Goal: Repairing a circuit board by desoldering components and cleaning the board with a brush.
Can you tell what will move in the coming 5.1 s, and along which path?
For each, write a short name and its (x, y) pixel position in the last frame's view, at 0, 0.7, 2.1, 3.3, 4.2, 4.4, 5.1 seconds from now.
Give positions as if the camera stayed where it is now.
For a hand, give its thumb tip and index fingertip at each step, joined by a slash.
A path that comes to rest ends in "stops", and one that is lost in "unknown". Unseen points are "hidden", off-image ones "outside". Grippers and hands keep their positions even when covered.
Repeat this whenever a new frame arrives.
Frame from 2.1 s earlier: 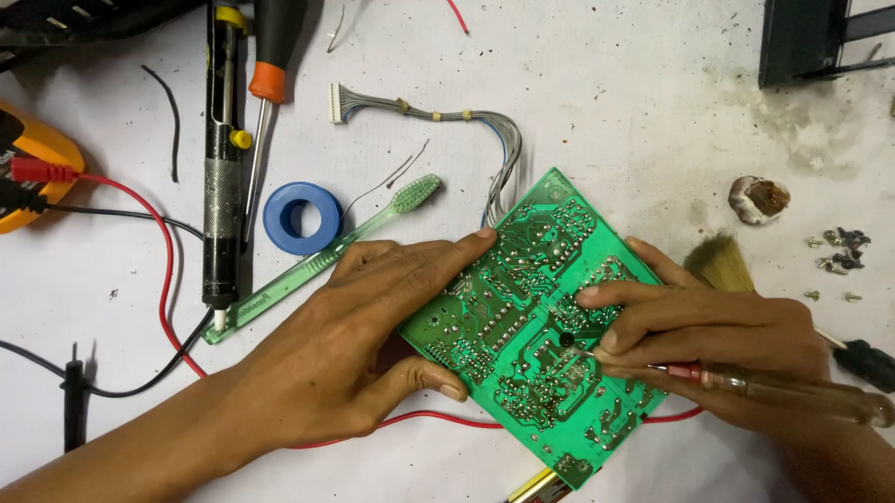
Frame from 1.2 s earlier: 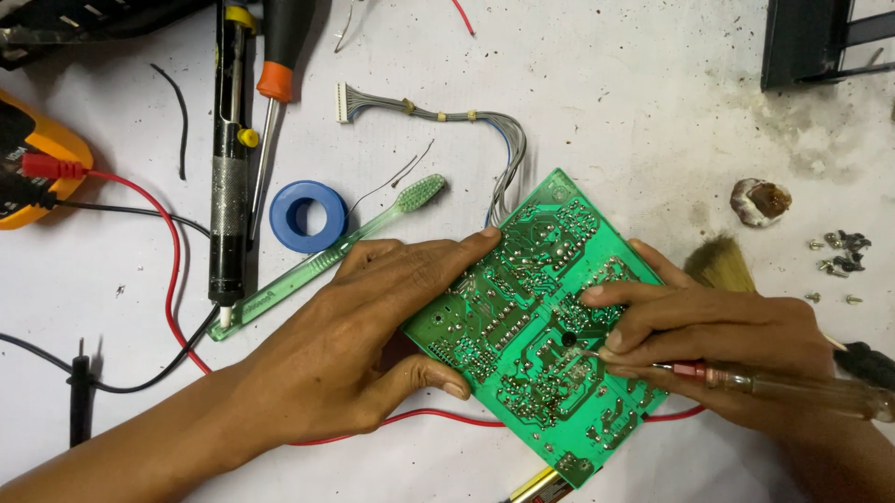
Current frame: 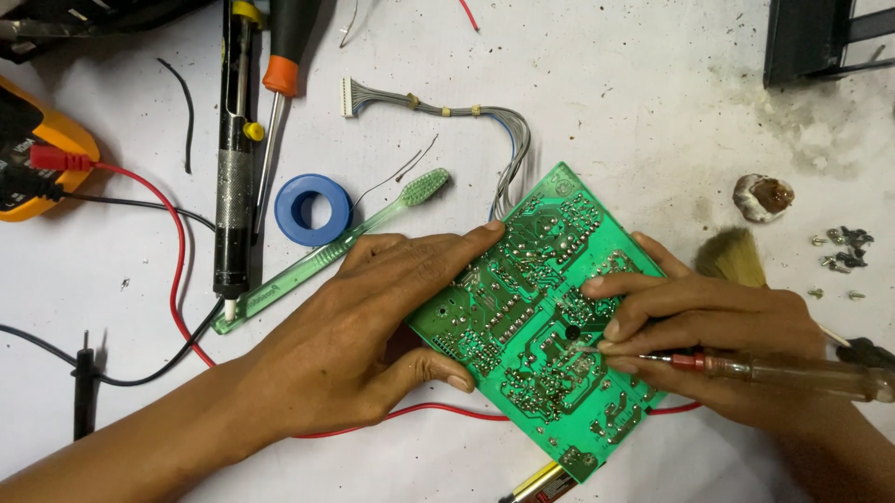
green circuit board: (548, 324) (549, 325) (549, 330) (590, 346) (588, 330) (587, 325) (575, 316)
clear-handled tester screwdriver with red collar: (748, 367) (740, 375) (768, 383) hidden (753, 414) (744, 411) (732, 412)
left hand: (477, 382)/(491, 234) (476, 381)/(491, 232) (473, 389)/(492, 236) outside (513, 407)/(494, 249) (515, 411)/(499, 243) (504, 410)/(489, 246)
right hand: (618, 364)/(613, 353) (614, 369)/(606, 354) (640, 357)/(653, 343) outside (662, 377)/(680, 352) (660, 361)/(653, 365) (651, 373)/(650, 364)

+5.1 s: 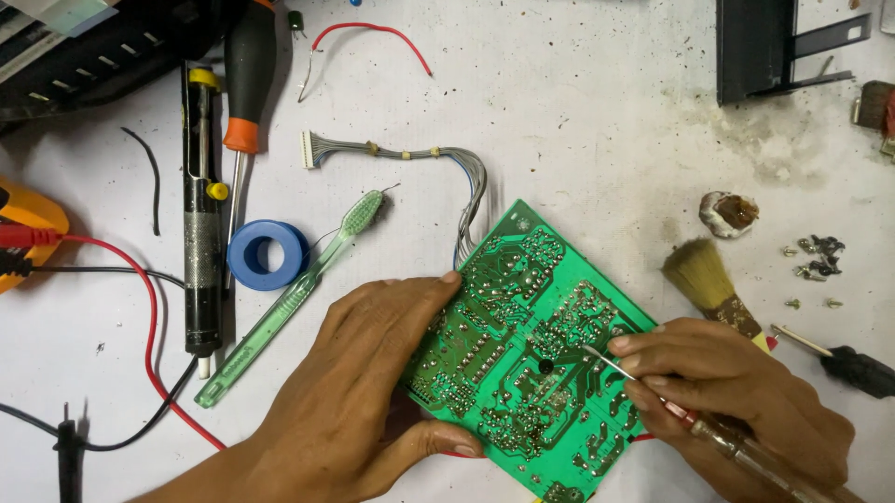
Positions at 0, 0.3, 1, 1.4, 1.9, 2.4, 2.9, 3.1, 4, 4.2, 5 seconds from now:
clear-handled tester screwdriver with red collar: (713, 433) (710, 430) (715, 434) (757, 412) (746, 407) (754, 400) (750, 385) (765, 395) (756, 372) (757, 383) (729, 392)
right hand: (633, 396)/(630, 388) (634, 386)/(647, 381) (635, 381)/(626, 378) (687, 375)/(713, 370) (659, 363)/(685, 371) (664, 369)/(681, 361) (716, 404)/(671, 352) (670, 361)/(688, 362) (664, 344)/(685, 345) (669, 355)/(689, 354) (648, 352)/(666, 355)

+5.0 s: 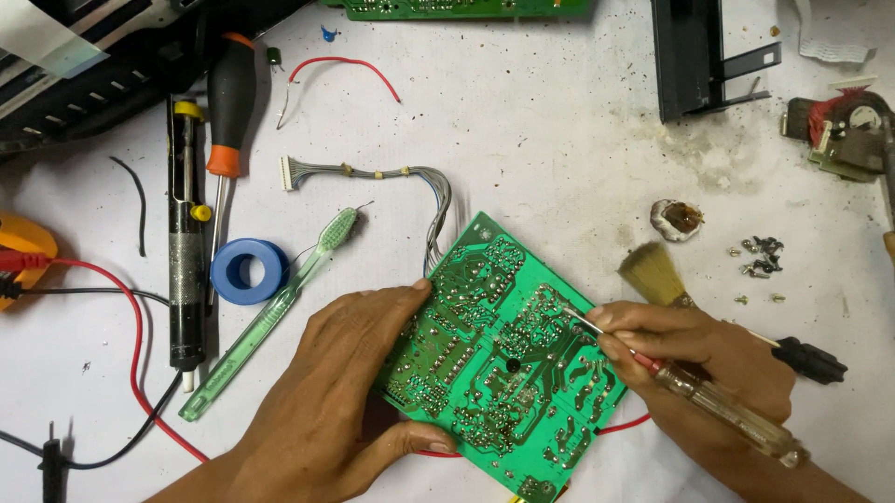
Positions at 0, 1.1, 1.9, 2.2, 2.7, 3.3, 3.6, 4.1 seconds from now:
clear-handled tester screwdriver with red collar: (678, 381) (676, 384) (666, 384) (672, 379) (669, 379) (661, 377) (663, 373) (662, 368)
right hand: (607, 349)/(621, 350) (610, 350)/(612, 343) (605, 344)/(612, 340) (611, 343)/(613, 350) (607, 344)/(616, 340) (591, 336)/(609, 340) (599, 330)/(609, 343) (599, 333)/(611, 338)

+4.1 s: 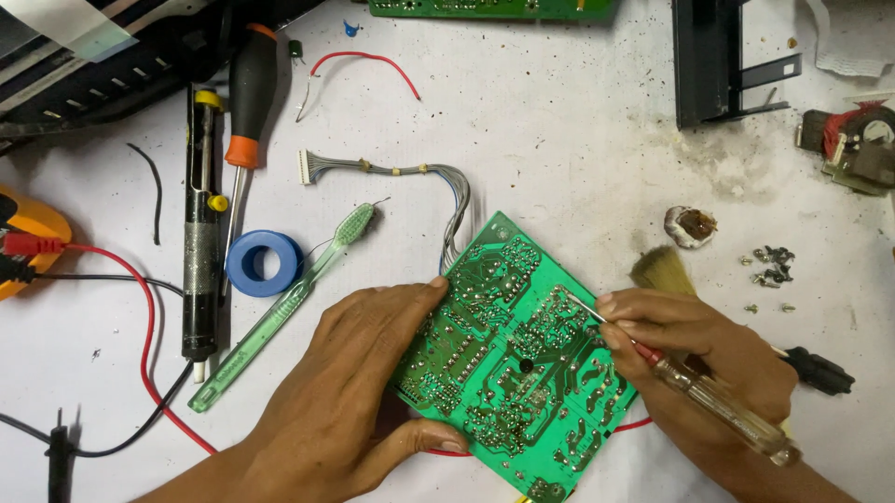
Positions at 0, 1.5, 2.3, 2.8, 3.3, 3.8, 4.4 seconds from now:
clear-handled tester screwdriver with red collar: (677, 373) (679, 362) (680, 396) (685, 404) (686, 419) (713, 447) outside
left hand: (463, 449)/(440, 294) (464, 451)/(437, 296) (462, 451)/(439, 297) (463, 451)/(438, 298) (465, 448)/(440, 299) (466, 458)/(429, 291) (486, 474)/(418, 285)
right hand: (614, 336)/(626, 341) (611, 322)/(627, 331) (608, 353)/(623, 362) (608, 363)/(604, 378) (610, 377)/(628, 381) (636, 400)/(633, 397) (584, 455)/(605, 466)

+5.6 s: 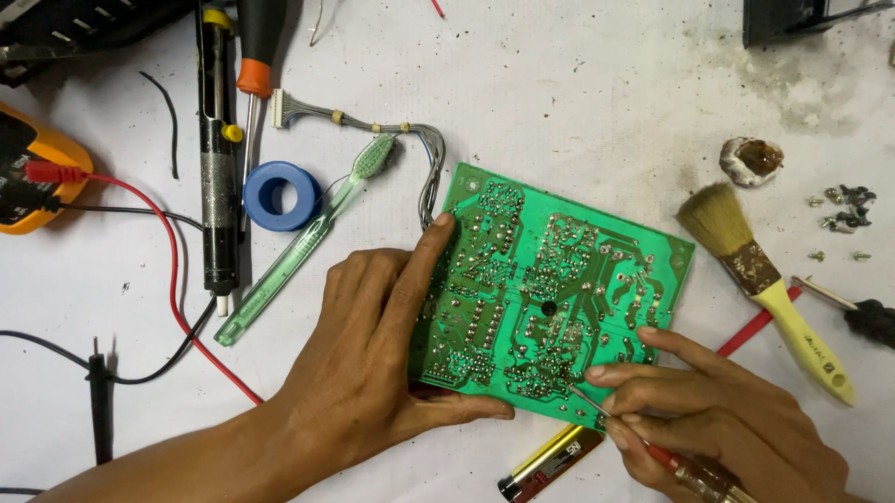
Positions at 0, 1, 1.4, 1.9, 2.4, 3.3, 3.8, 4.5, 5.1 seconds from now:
clear-handled tester screwdriver with red collar: (694, 474) (720, 427) (721, 427) (725, 429) (720, 415) (726, 422) (723, 423) (735, 420) (726, 436)
left hand: (510, 420)/(441, 223) (498, 398)/(451, 216) stops
right hand: (608, 428)/(623, 428) (618, 401)/(616, 396) (624, 409)/(616, 396) (627, 404)/(614, 397) (614, 401)/(615, 416) (619, 405)/(623, 407) (620, 405)/(630, 420) (631, 402)/(625, 417) (631, 411)/(623, 399)

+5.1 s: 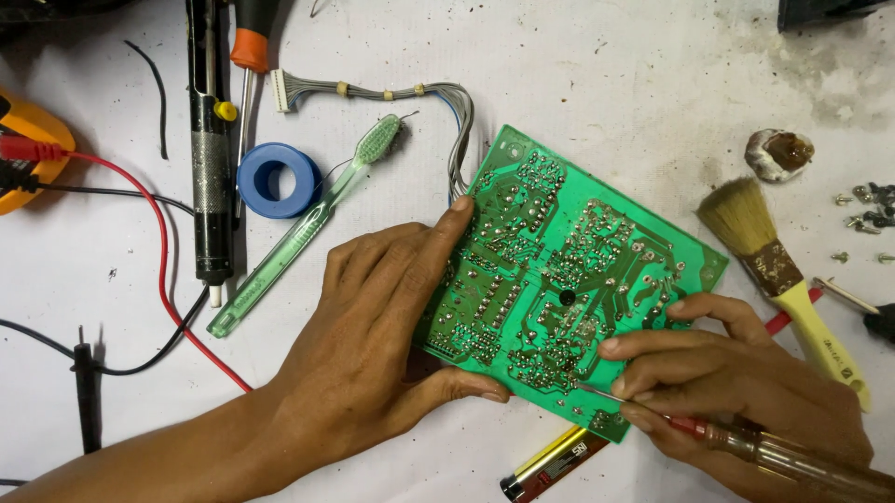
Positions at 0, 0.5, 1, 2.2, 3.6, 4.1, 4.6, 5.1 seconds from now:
clear-handled tester screwdriver with red collar: (734, 440) (743, 421) (736, 439) (732, 438) (737, 439) (734, 443) (730, 440) (738, 441)
right hand: (635, 411)/(628, 399) (638, 413)/(626, 431) (622, 408)/(623, 412) (625, 413)/(624, 430) (631, 425)/(637, 441) (633, 408)/(630, 411) (624, 412)/(636, 435) (632, 419)/(634, 428)

